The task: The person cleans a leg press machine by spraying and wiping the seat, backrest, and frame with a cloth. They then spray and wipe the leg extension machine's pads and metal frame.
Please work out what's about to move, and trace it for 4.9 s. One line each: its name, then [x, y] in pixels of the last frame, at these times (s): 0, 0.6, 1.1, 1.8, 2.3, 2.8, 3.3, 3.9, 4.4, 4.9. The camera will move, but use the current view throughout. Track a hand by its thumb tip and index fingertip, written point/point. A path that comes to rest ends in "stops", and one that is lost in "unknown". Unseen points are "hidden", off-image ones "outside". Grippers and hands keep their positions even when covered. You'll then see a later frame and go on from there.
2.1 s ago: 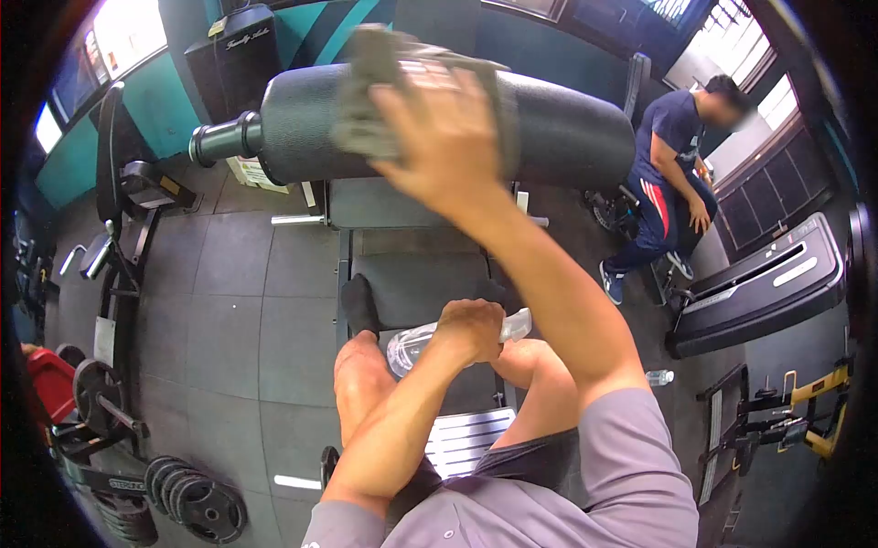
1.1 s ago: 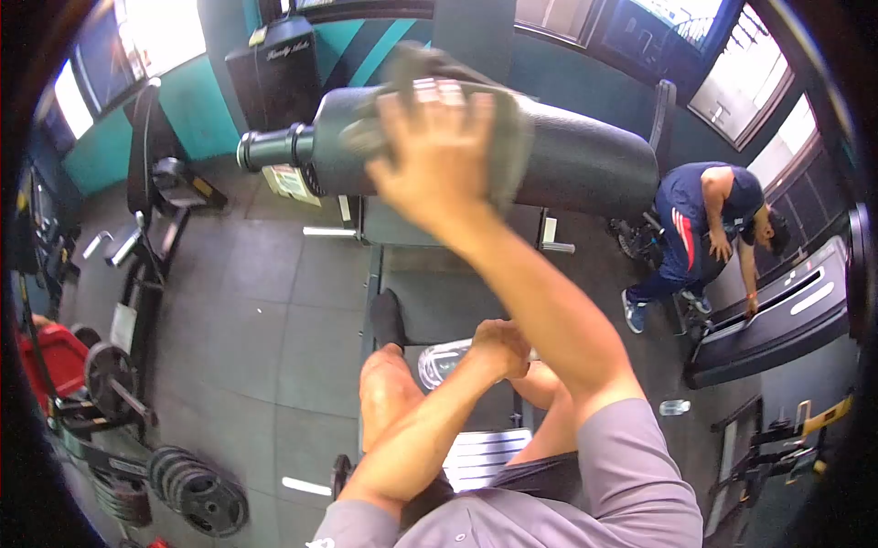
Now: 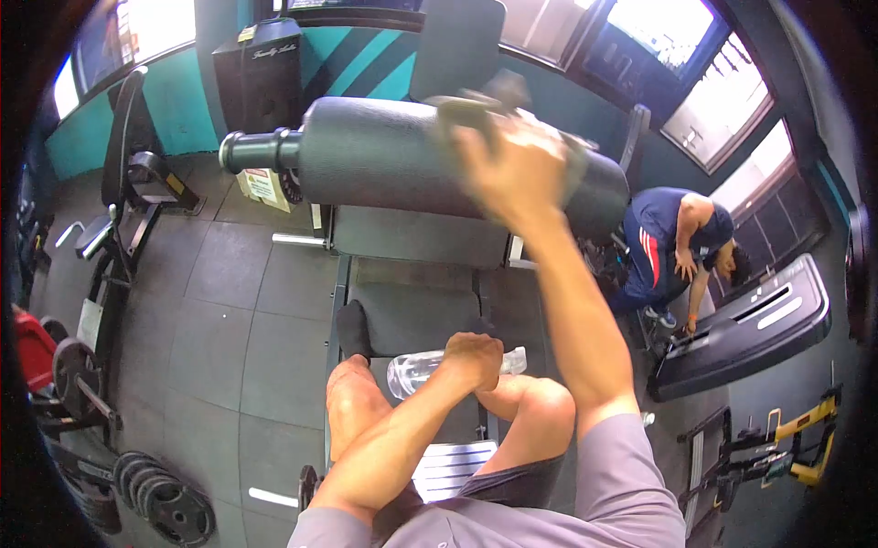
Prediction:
olive-gray cleaning cloth: [508, 133] [577, 182] [561, 157] [540, 167] [603, 164] [363, 130] [575, 163] [584, 138] [576, 149] [632, 282]
clear spray bottle with white nozzle: [439, 371] [433, 371] [436, 373] [435, 372] [436, 374] [426, 378] [446, 373] [429, 375] [444, 401] [377, 425]
left hand: [489, 383]/[485, 364] [482, 377]/[478, 363] [474, 379]/[478, 369] [482, 379]/[477, 366] [481, 379]/[479, 369] [497, 370]/[501, 358] [485, 378]/[486, 370] [472, 379]/[471, 367] [469, 406]/[464, 389] [394, 409]/[386, 392]
right hand: [459, 134]/[476, 107] [537, 205]/[575, 172] [550, 150]/[584, 142] [507, 205]/[533, 153] [601, 148]/[609, 153] [298, 182]/[310, 121] [569, 157]/[584, 149] [579, 120]/[595, 130] [582, 102]/[593, 112] [660, 288]/[650, 273]

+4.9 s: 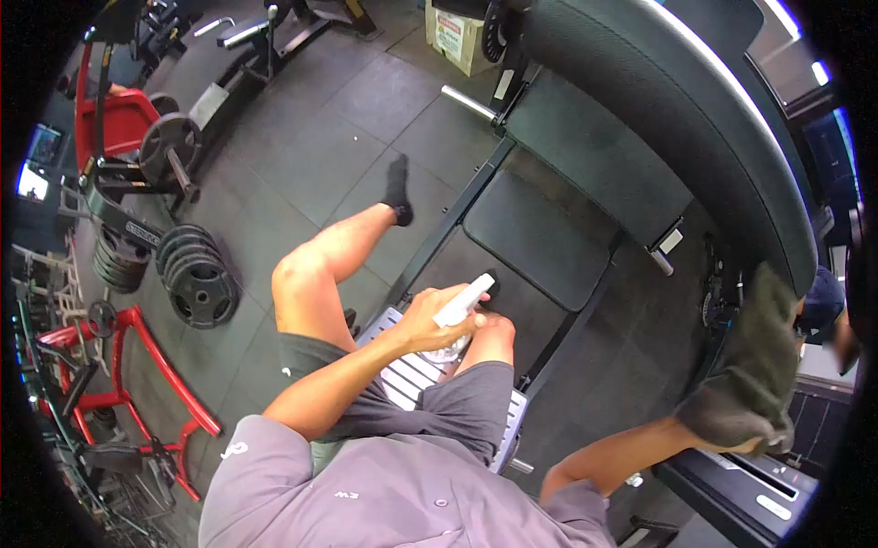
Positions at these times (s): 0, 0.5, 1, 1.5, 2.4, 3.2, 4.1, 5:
olive-gray cleaning cloth: [752, 367] [543, 230] [497, 181] [503, 199] [507, 213] [467, 184] [450, 205] [394, 282]
clear spray bottle with white nozzle: [453, 323] [384, 250] [379, 237] [430, 211] [400, 235] [392, 209] [389, 207] [377, 225]
left hand: [481, 319]/[483, 296] [399, 237]/[392, 230] [389, 229]/[387, 227] [435, 208]/[431, 194] [407, 232]/[404, 224] [397, 203]/[391, 200] [394, 203]/[386, 200] [382, 202]/[374, 201]
right hand: [766, 397]/[767, 374] [542, 224]/[550, 227] [484, 178]/[501, 175] [490, 207]/[511, 198] [492, 217]/[517, 213] [447, 202]/[458, 192] [429, 226]/[439, 219] [382, 308]/[389, 302]

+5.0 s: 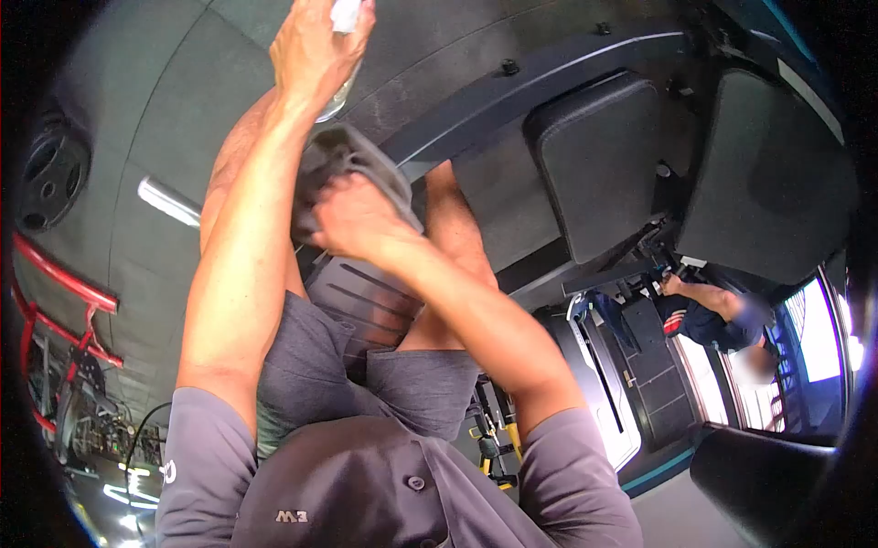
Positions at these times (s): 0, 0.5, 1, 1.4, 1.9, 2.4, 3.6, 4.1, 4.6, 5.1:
olive-gray cleaning cloth: [348, 171] [725, 251] [607, 121] [576, 288] [518, 350] [515, 345] [632, 173] [641, 206] [604, 272] [608, 217]
clear spray bottle with white nozzle: [339, 62] [360, 63] [369, 68] [522, 212] [562, 249] [558, 261] [447, 383] [447, 405] [446, 411] [434, 406]
left hand: [373, 3]/outside [397, 11]/outside [414, 23]/[393, 1] [548, 217]/[556, 193] [585, 253]/[586, 235] [586, 261]/[585, 245] [462, 367]/[461, 355] [465, 388]/[464, 367] [463, 400]/[460, 379] [448, 395]/[449, 383]
right hand: [324, 239]/[336, 218] [760, 315]/[756, 267] [609, 119]/[627, 106] [605, 302]/[598, 286] [545, 365]/[535, 347] [536, 359]/[524, 339] [601, 165]/[625, 149] [637, 188]/[644, 180] [601, 250]/[609, 247] [583, 222]/[598, 210]

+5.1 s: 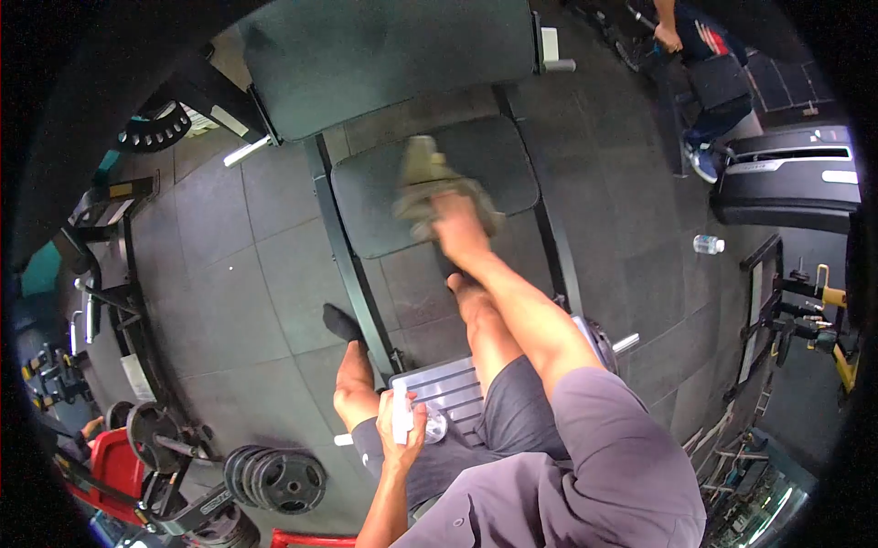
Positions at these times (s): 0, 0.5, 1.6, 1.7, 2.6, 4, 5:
olive-gray cleaning cloth: [442, 195] [342, 242] [309, 218] [331, 274] hidden hidden hidden
clear spray bottle with white nozzle: [417, 418] [397, 424] [287, 380] [285, 382] hidden hidden hidden
left hand: [422, 406]/[412, 398] [397, 409]/[389, 403] [279, 372]/[280, 375] [277, 375]/[279, 378] unknown
right hand: [436, 224]/[434, 206] [335, 278]/[342, 262] [322, 252]/[322, 230] [343, 313]/[350, 296] unknown

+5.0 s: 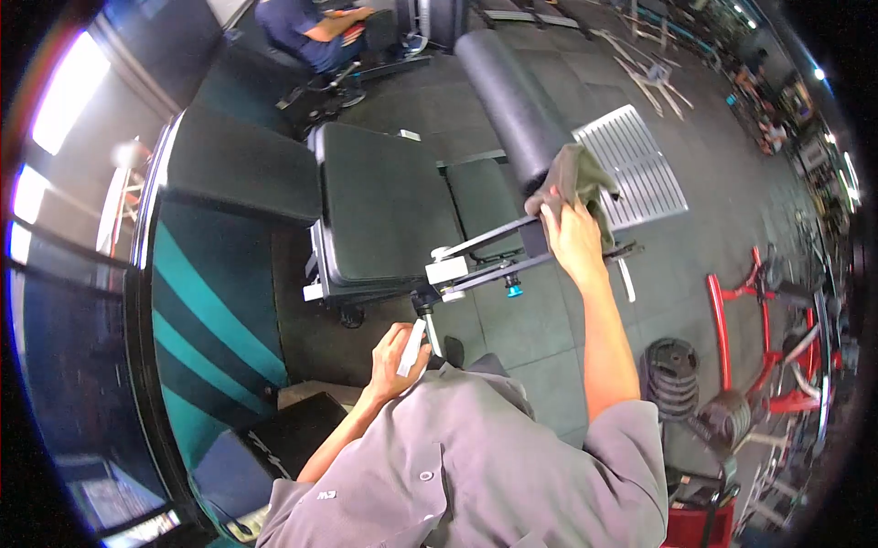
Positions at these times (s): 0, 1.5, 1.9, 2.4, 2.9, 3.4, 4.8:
olive-gray cleaning cloth: [575, 185] [633, 246] [582, 231] [563, 244] [540, 309] [599, 217] [591, 223]
clear spray bottle with white nozzle: [412, 352] [476, 287] [471, 283] [373, 337] [365, 334] [385, 333] [391, 335]
left hand: [427, 347]/[421, 334] [515, 259]/[510, 250] [502, 254]/[497, 249] [389, 319]/[387, 316] [379, 312]/[378, 310] [402, 313]/[398, 310] [406, 315]/[402, 310]
right hand: [545, 209]/[555, 193] [591, 251]/[608, 235] [550, 223]/[571, 213] [541, 235]/[544, 220] [537, 302]/[540, 299] [558, 211]/[576, 202] [543, 255]/[565, 217]

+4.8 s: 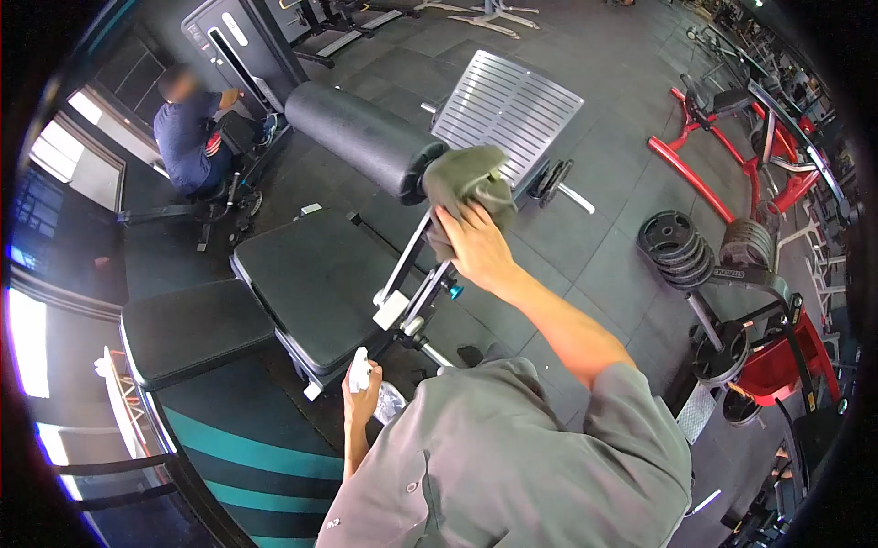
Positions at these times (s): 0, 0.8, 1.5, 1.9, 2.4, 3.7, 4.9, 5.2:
olive-gray cleaning cloth: [469, 192] [463, 179] [404, 284] [462, 277] [455, 211] [458, 287] [420, 300] [424, 305]
clear spray bottle with white nozzle: [377, 392] [365, 405] [354, 423] [350, 420] [356, 418] [355, 418] [403, 375] [397, 365]
left hand: [378, 369]/[374, 366] [362, 379]/[362, 377] [348, 401]/[349, 400] [343, 400]/[344, 397] [352, 399]/[350, 396] [351, 394]/[349, 391] [423, 374]/[416, 354] [415, 363]/[412, 345]
right hand: [449, 249]/[440, 206] [400, 183]/[434, 147] [389, 332]/[378, 302] [533, 240]/[511, 225] [417, 240]/[426, 202] [524, 242]/[500, 242] [432, 318]/[433, 276] [449, 316]/[431, 281]

